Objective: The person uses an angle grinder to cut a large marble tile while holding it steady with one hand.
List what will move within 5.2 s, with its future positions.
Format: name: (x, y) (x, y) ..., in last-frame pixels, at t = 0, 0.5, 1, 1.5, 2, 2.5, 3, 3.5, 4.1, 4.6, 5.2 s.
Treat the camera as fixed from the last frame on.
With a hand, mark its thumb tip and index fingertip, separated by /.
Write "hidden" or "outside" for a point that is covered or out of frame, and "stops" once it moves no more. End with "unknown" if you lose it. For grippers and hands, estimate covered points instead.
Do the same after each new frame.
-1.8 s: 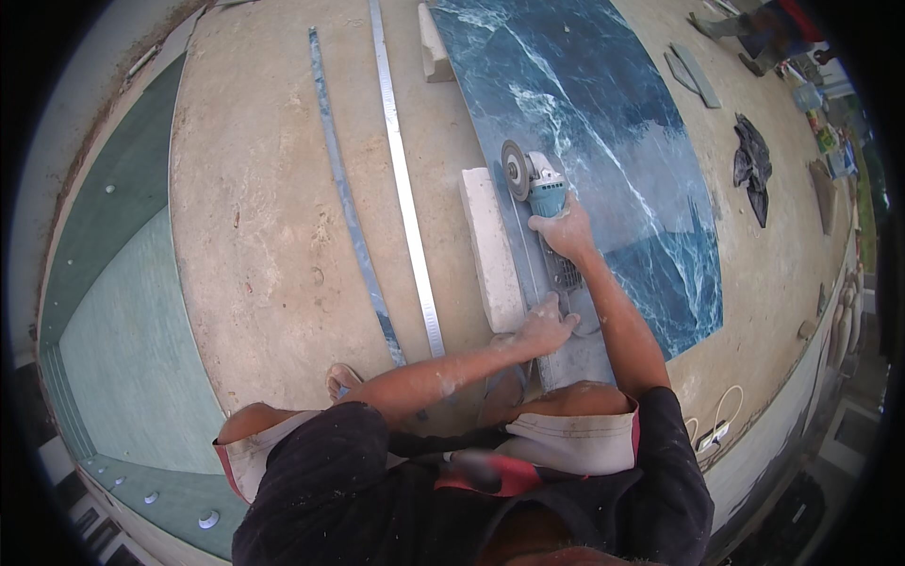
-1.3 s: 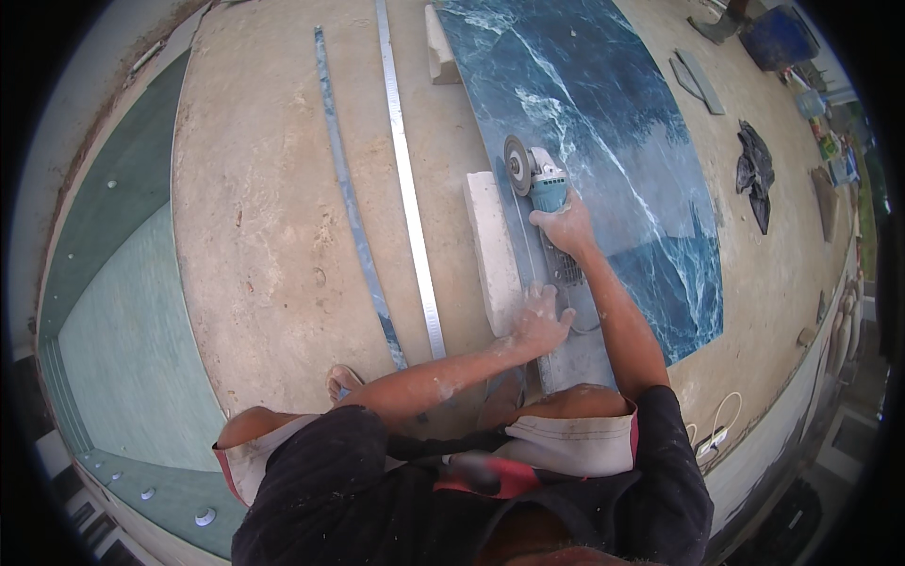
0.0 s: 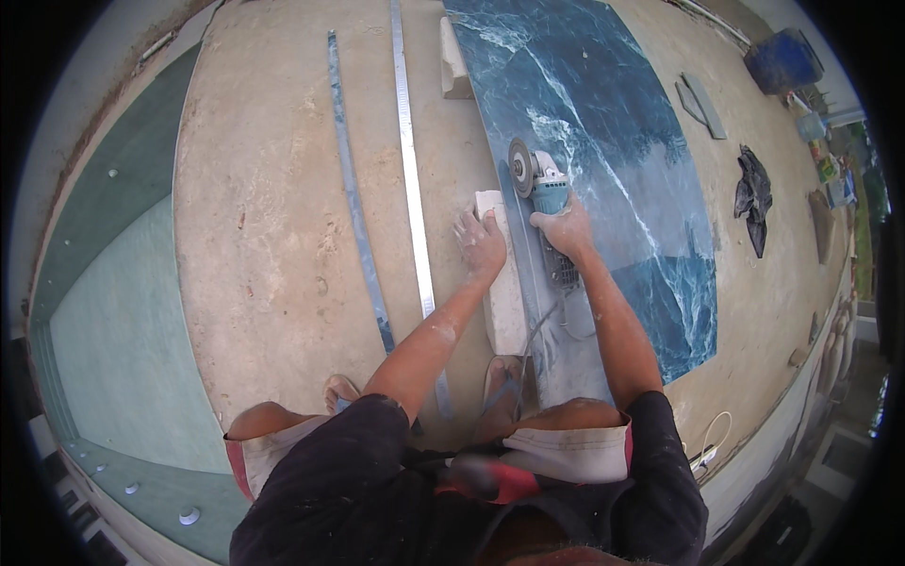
teal corded angle grinder: (550, 201) (549, 193) (547, 186) (545, 182) (545, 177) (542, 170) (540, 164) (538, 158) (535, 153) (533, 145) (531, 138)

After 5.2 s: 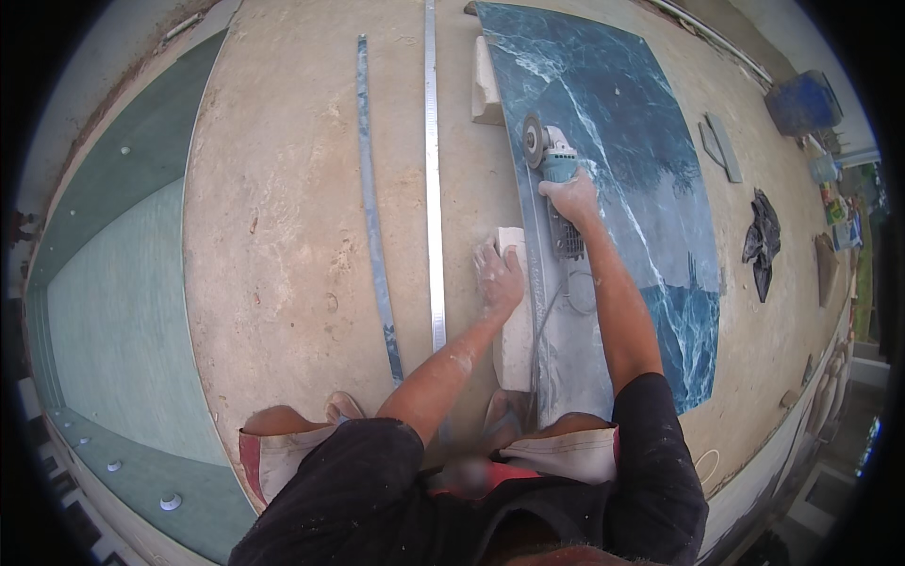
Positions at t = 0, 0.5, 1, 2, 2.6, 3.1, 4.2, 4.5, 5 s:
teal corded angle grinder: (559, 173) (557, 167) (556, 161) (554, 150) (552, 144) (554, 137) (547, 121) (548, 117) (574, 108)
right hand: (547, 187)/(568, 175) (543, 182)/(570, 171) (544, 177)/(568, 165) (541, 165)/(568, 156) (540, 161)/(565, 151) (540, 152)/(564, 144) (535, 135)/(560, 129) (533, 130)/(559, 125) (558, 122)/(575, 119)

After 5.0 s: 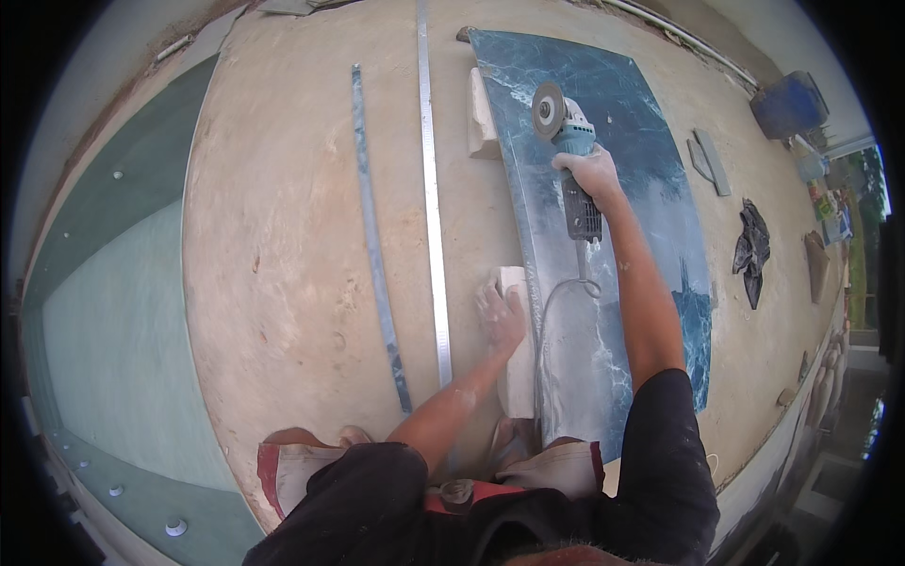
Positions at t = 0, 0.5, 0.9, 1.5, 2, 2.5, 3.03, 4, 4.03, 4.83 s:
teal corded angle grinder: (574, 147) (689, 84) (718, 2) (611, 14) (568, 118) (556, 164) (553, 174) (550, 172) stops
left hand: (517, 290)/(494, 276) (610, 368)/(602, 339) (604, 357)/(608, 343) (605, 204)/(608, 231) (561, 212)/(548, 223) (556, 227)/(540, 220) (565, 235)/(548, 228) (566, 232)/(549, 228) stops
right hand: (560, 162)/(575, 157) (669, 91)/(688, 99) outside/(700, 16) (591, 8)/(604, 19) (555, 125)/(567, 122) (545, 168)/(559, 160) (542, 177)/(559, 169) stops

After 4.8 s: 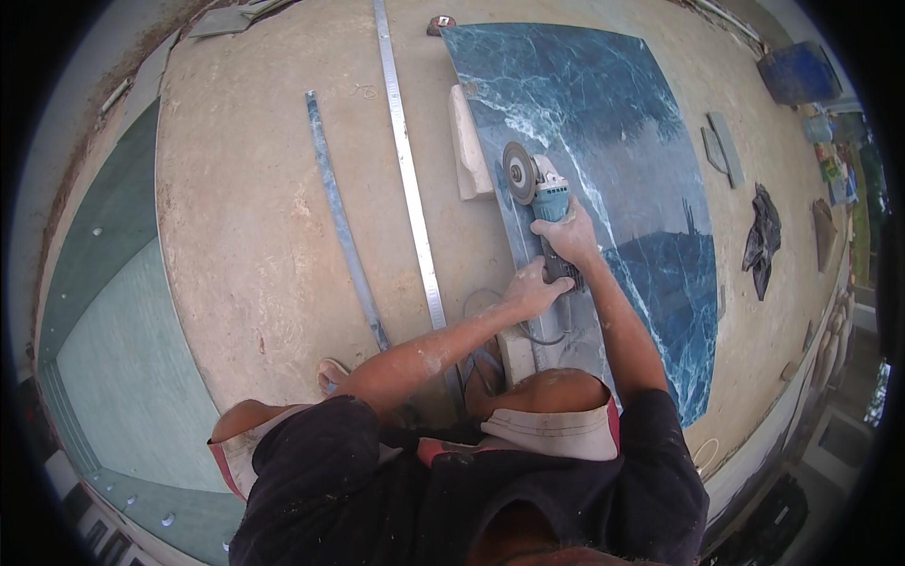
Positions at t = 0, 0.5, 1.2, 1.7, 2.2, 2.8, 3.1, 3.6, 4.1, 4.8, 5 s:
teal corded angle grinder: (549, 209) (548, 203) (545, 194) (543, 187) (541, 182) (539, 174) (536, 168) (534, 161) (532, 156) (530, 146) (529, 143)
left hand: (571, 281)/(549, 273) (570, 275)/(549, 267) (564, 265)/(546, 260) (563, 260)/(545, 256) (558, 253)/(544, 252) (556, 245)/(543, 248) (553, 239)/(539, 244) (551, 232)/(538, 238) (551, 226)/(539, 233) (550, 217)/(535, 220) (547, 213)/(529, 212)
right hand: (539, 225)/(559, 199) (537, 219)/(558, 196) (534, 209)/(554, 186) (532, 203)/(553, 181) (530, 198)/(551, 177) (527, 190)/(548, 170) (525, 185)/(546, 165) (522, 178)/(544, 159) (521, 173)/(543, 156) (518, 164)/(539, 147) (518, 160)/(539, 143)

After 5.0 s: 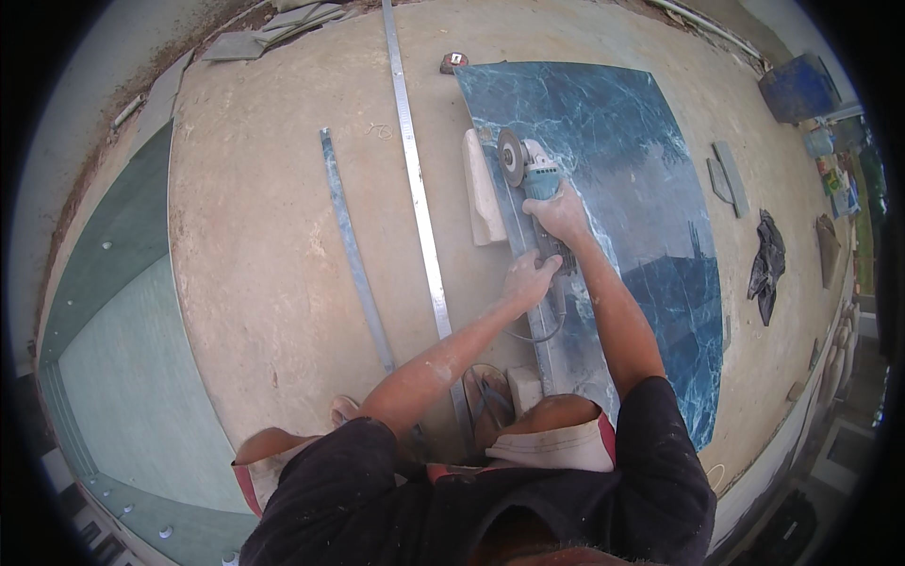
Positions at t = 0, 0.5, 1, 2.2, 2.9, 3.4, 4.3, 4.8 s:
teal corded angle grinder: (540, 187) (537, 181) (534, 176) (531, 165) (529, 155) (527, 150) (523, 142) (524, 138)
left hand: (558, 258)/(539, 255) (556, 251)/(538, 251) (553, 245)/(537, 246) (547, 233)/(539, 239) (544, 229)/(536, 231) (542, 225)/(533, 227) (403, 226)/(388, 222) (413, 241)/(392, 229)
right hand: (530, 205)/(549, 186) (528, 198)/(547, 181) (525, 193)/(544, 178) (523, 182)/(541, 160) (519, 173)/(541, 161) (517, 167)/(540, 154) (512, 158)/(536, 146) (510, 154)/(536, 142)

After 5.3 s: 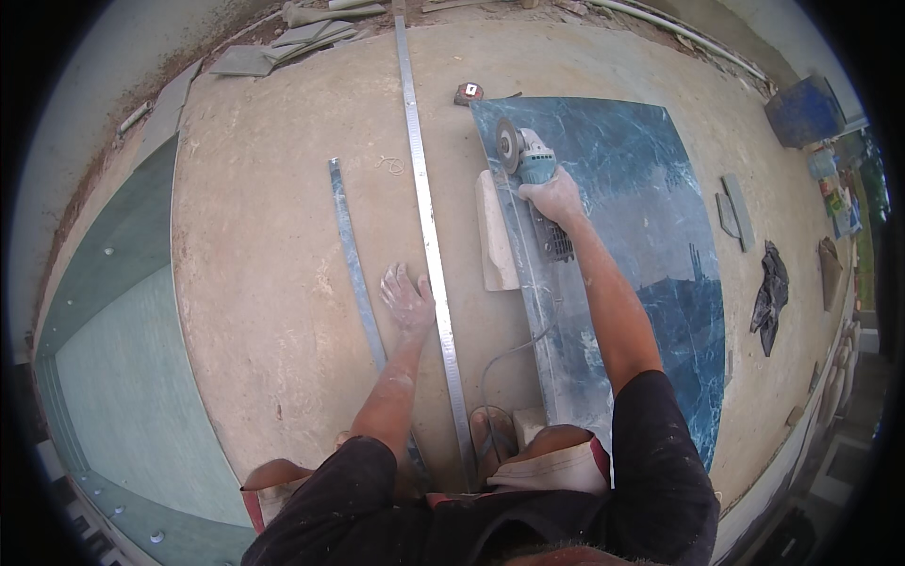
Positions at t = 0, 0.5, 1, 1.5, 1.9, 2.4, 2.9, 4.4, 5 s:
teal corded angle grinder: (537, 173) (536, 169) (535, 165) (535, 160) (534, 156) (533, 155) (531, 148) (525, 136) (524, 132)
right hand: (524, 191)/(548, 177) (525, 185)/(547, 173) (523, 181)/(548, 169) (523, 176)/(547, 164) (522, 174)/(545, 161) (521, 171)/(543, 161) (518, 164)/(541, 154) (514, 153)/(538, 143) (514, 149)/(535, 140)

